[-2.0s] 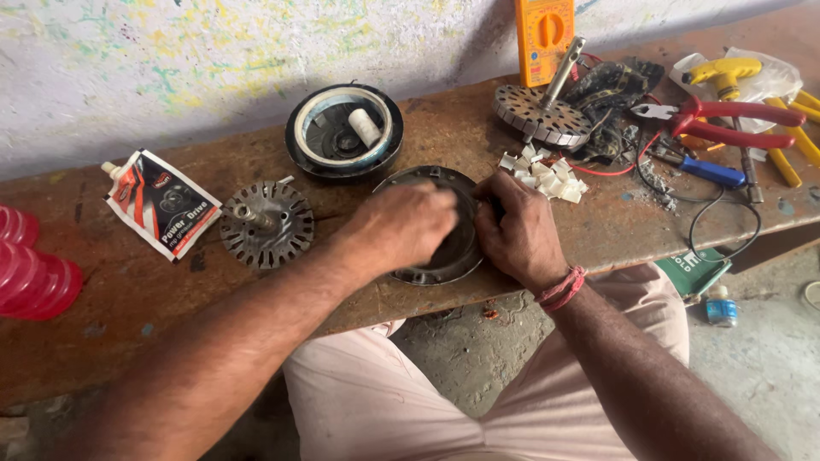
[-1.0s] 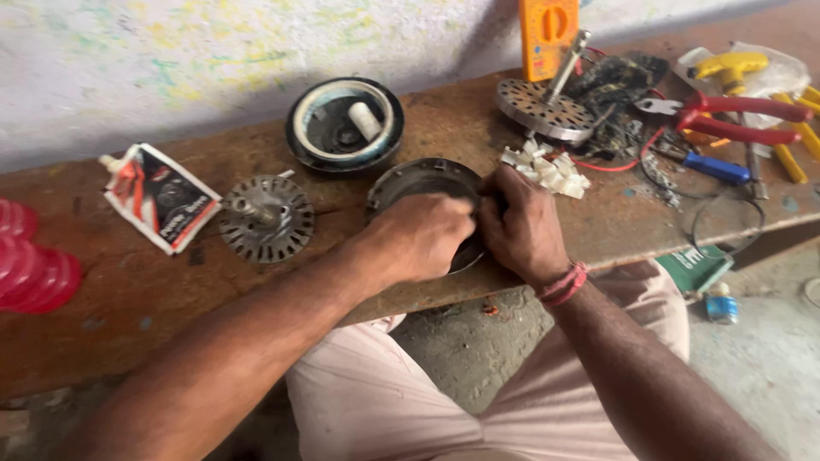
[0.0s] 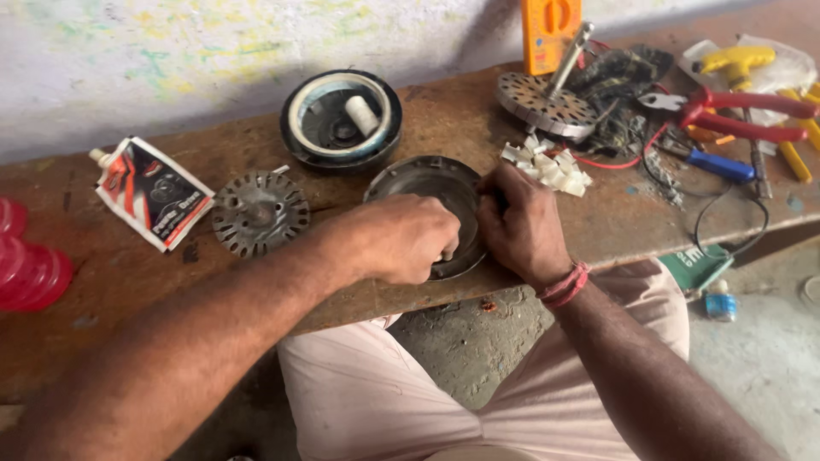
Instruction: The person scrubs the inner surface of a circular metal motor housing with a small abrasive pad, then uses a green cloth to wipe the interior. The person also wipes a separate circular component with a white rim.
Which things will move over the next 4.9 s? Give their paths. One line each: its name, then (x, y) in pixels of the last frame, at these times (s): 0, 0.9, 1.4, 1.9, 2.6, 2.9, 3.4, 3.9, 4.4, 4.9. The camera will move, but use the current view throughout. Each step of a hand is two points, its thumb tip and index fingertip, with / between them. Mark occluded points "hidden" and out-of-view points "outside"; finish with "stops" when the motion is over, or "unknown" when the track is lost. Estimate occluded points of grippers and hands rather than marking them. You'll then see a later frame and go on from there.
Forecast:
small green-backed abrasive pad: hidden hidden hidden hidden hidden hidden hidden hidden (425, 201) (440, 175)
left hand: (419, 255)/(437, 260) (449, 242)/(459, 245) (447, 250)/(458, 254) (410, 265)/(418, 270) (440, 251)/(453, 255) (455, 235)/(457, 241) (439, 251)/(446, 254) (429, 265)/(439, 268) (404, 223)/(414, 212) (433, 189)/(436, 185)
right hand: (497, 202)/(495, 192) (496, 203)/(493, 192) (498, 202)/(496, 191) (497, 205)/(493, 193) (499, 203)/(494, 192) (494, 205)/(490, 195) (494, 203)/(491, 194) (498, 204)/(493, 193) (496, 182)/(515, 210) (502, 188)/(515, 188)

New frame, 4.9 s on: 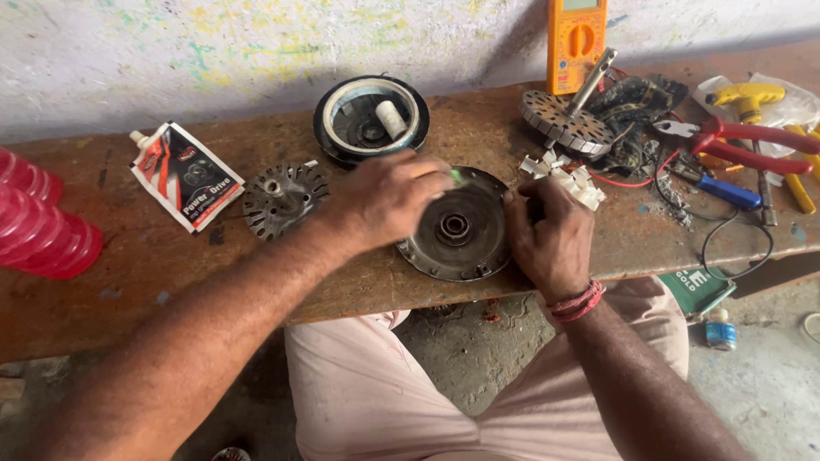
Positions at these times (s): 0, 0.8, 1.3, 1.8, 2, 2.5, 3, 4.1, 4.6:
round metal motor housing cover: (454, 224) (453, 215) (455, 217) (450, 218) (456, 225) (457, 224) (460, 222) (456, 218) (446, 207)
small green-backed abrasive pad: (455, 177) hidden hidden hidden hidden hidden hidden (530, 231) hidden
left hand: (447, 190)/(451, 186) (474, 224)/(466, 224) (463, 225)/(470, 229) (462, 235)/(478, 238) (442, 258)/(455, 266) (438, 252)/(435, 262) (457, 240)/(468, 247) (415, 195)/(401, 193) (415, 202)/(410, 182)
right hand: (515, 193)/(527, 193) (522, 202)/(523, 194) (522, 199)/(524, 193) (521, 201)/(521, 196) (518, 203)/(520, 197) (520, 205)/(520, 200) (518, 201)/(522, 195) (567, 185)/(560, 174) (465, 205)/(455, 191)

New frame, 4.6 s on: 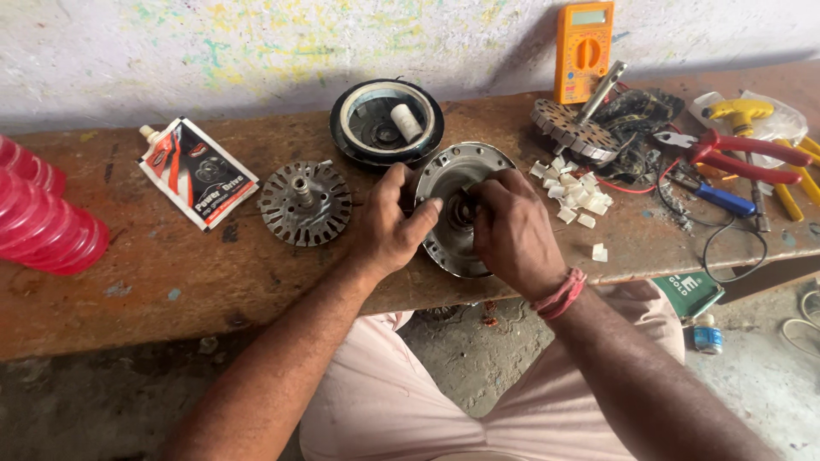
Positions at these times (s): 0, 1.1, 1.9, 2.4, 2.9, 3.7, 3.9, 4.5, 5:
round metal motor housing cover: (464, 209) (469, 194) (491, 174) (487, 171) (485, 169) (491, 166) (490, 163) (488, 164) (496, 166)
left hand: (435, 203)/(428, 184) (437, 197)/(421, 183) (532, 128)/(512, 113) (508, 135)/(501, 126) (500, 137)/(494, 123) (505, 132)/(500, 110) (501, 135)/(495, 108) (500, 131)/(494, 99) (514, 138)/(508, 113)
right hand: (482, 208)/(472, 194) (463, 257)/(450, 244) (479, 224)/(460, 219) (483, 217)/(458, 200) (507, 202)/(484, 174) (499, 207)/(472, 193) (499, 184)/(485, 178) (493, 203)/(480, 187) (504, 191)/(486, 183)

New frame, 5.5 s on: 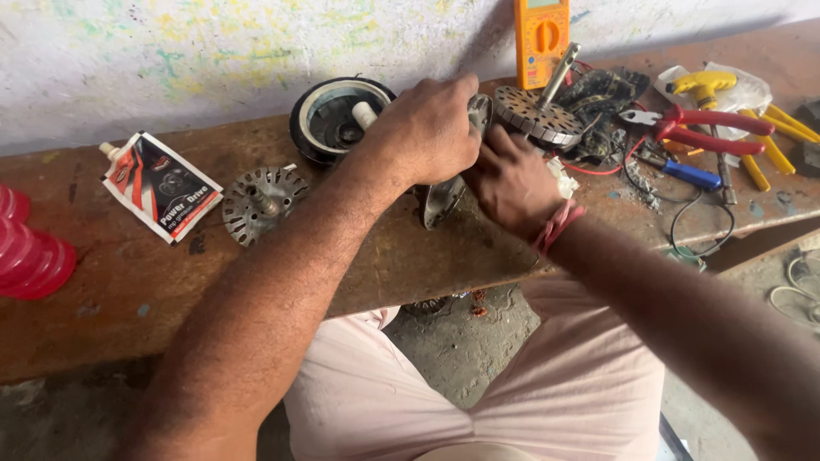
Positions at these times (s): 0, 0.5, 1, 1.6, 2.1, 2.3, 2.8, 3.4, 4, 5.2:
round metal motor housing cover: (456, 164) (454, 169) (452, 163) (455, 165) (455, 166) (460, 167) (453, 170) (463, 194) (439, 163) (453, 186)
small green-backed abrasive pad: hidden hidden hidden hidden hidden hidden hidden hidden (529, 195) (497, 192)
left hand: (471, 134)/(464, 111) (472, 134)/(467, 110) (464, 134)/(462, 109) (469, 132)/(467, 107) (468, 143)/(466, 121) (473, 137)/(469, 116) (450, 157)/(465, 110) (438, 188)/(458, 161) (413, 181)/(408, 122) (484, 161)/(457, 111)
right hand: (474, 192)/(467, 178) (472, 195)/(457, 170) (468, 196)/(450, 175) (473, 201)/(451, 173) (471, 200)/(456, 181) (464, 202)/(442, 183) (476, 203)/(451, 183) (531, 202)/(531, 197) (538, 199)/(537, 195) (508, 227)/(504, 209)

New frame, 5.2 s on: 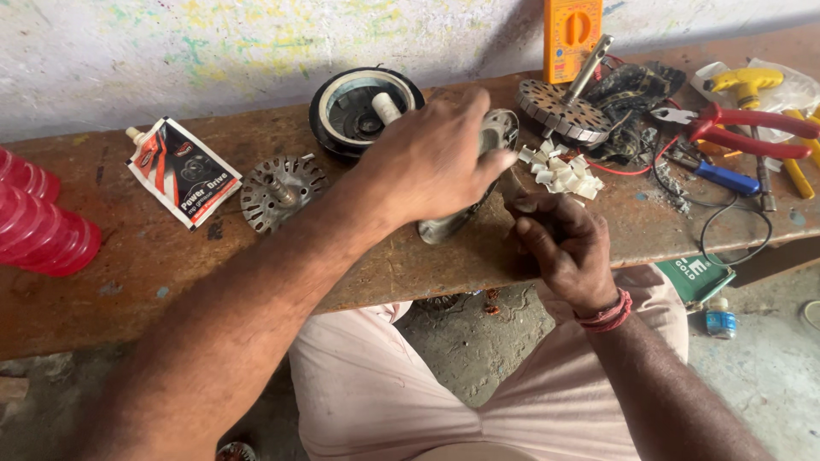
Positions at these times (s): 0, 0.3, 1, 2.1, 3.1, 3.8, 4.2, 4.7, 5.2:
small green-backed abrasive pad: (514, 188) (529, 197) hidden hidden (463, 193) (464, 198) (465, 201) hidden hidden
left hand: (502, 155)/(476, 103) (527, 158)/(502, 129) (494, 133)/(487, 125) (476, 153)/(481, 109) (474, 149)/(479, 95) (480, 153)/(483, 115) (480, 153)/(487, 118) (486, 150)/(494, 110) (478, 160)/(489, 117)
right hand: (523, 224)/(519, 205) (529, 213)/(530, 190) (464, 234)/(459, 204) (450, 221)/(446, 215) (465, 226)/(451, 216) (457, 211)/(448, 215) (466, 218)/(460, 212) (485, 213)/(467, 197) (487, 217)/(465, 191)

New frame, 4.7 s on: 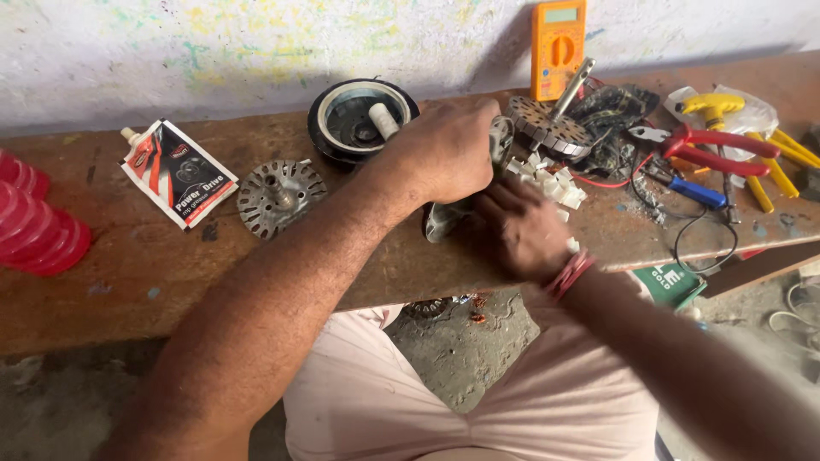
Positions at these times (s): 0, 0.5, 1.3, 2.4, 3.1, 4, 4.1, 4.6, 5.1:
round metal motor housing cover: (468, 181) (464, 182) (464, 180) (449, 187) (467, 204) (462, 189) (462, 189) (459, 186) (483, 167)
left hand: (479, 156)/(486, 119) (471, 165)/(481, 125) (475, 172)/(477, 129) (426, 187)/(447, 121) (429, 205)/(448, 174) (445, 213)/(459, 148) (456, 212)/(455, 158) (461, 153)/(452, 130) (495, 149)/(486, 136)
right hand: (479, 215)/(461, 201) (480, 220)/(459, 195) (449, 212)/(439, 215) (534, 208)/(520, 205) (548, 208)/(540, 200) (538, 212)/(530, 207) (535, 214)/(528, 210) (531, 213)/(519, 205) (484, 222)/(466, 194)

